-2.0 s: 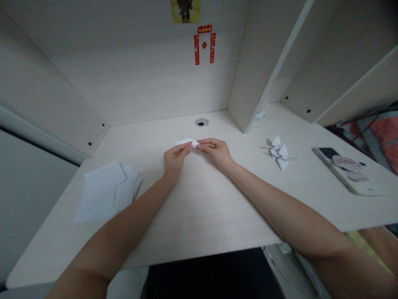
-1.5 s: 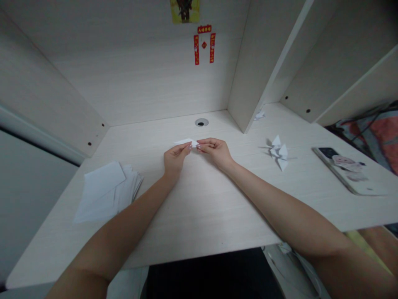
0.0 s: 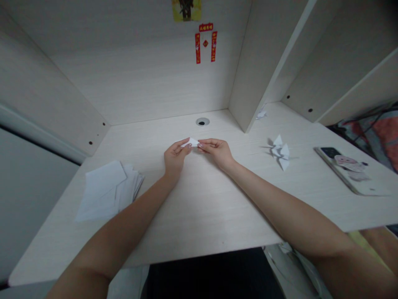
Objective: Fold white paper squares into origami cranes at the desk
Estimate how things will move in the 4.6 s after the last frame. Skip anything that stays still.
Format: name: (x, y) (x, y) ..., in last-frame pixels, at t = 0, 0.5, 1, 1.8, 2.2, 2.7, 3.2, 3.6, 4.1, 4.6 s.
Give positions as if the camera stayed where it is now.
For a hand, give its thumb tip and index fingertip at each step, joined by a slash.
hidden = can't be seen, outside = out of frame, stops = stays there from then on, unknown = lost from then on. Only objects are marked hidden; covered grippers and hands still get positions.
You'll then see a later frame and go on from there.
left hand: (192, 145)/(189, 140) (192, 145)/(189, 143) (196, 148)/(181, 133) (192, 145)/(194, 152) (192, 145)/(194, 153) (188, 143)/(192, 147) (194, 147)/(194, 154) (196, 148)/(197, 152) (191, 145)/(192, 149) (194, 148)/(192, 142)

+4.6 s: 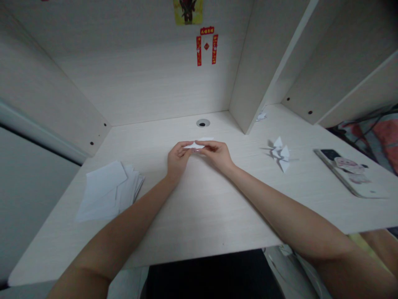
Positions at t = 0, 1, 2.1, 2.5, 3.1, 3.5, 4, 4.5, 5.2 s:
left hand: (195, 149)/(193, 144) (196, 149)/(195, 149) (198, 150)/(196, 144) (198, 150)/(195, 144) (198, 150)/(196, 144) (199, 150)/(196, 143) (198, 150)/(198, 151) stops
right hand: (197, 150)/(196, 143) (200, 145)/(199, 147) (200, 146)/(201, 141) (200, 145)/(201, 141) (201, 145)/(202, 141) stops

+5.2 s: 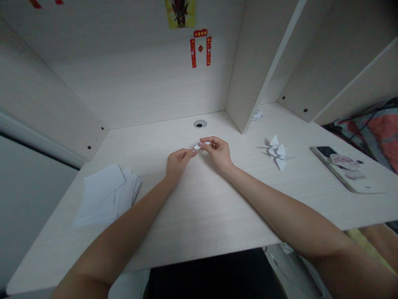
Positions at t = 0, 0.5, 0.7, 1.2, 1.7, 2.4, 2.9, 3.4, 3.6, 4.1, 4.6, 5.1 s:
partly folded white paper crane: (198, 146) (199, 146) (198, 147) (198, 147) (198, 142) (200, 143) (203, 144) (204, 143) (205, 143) stops
right hand: (200, 143)/(201, 141) (200, 144)/(201, 141) (200, 144)/(201, 142) (199, 144)/(200, 143) (196, 148)/(203, 134) (198, 145)/(202, 153) (198, 144)/(203, 153) (201, 142)/(202, 150) (202, 141)/(203, 149) stops

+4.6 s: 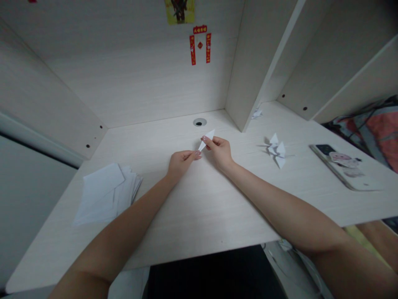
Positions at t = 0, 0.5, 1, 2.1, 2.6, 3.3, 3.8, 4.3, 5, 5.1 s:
partly folded white paper crane: (206, 140) (207, 140) (206, 140) (202, 138) (203, 138) (204, 139) (196, 149) (191, 145) stops
left hand: (199, 153)/(200, 155) (199, 153)/(201, 154) (198, 152)/(199, 153) (198, 152)/(197, 155) (199, 153)/(198, 156) (200, 154)/(199, 157) (190, 147)/(193, 149) (188, 145)/(191, 146) (193, 149)/(193, 145) (193, 149)/(192, 144)
right hand: (204, 137)/(203, 144) (205, 137)/(204, 144) (205, 137)/(204, 144) (196, 145)/(199, 153) (201, 138)/(200, 148) (207, 135)/(201, 144) (195, 145)/(199, 154) (195, 147)/(194, 145) stops

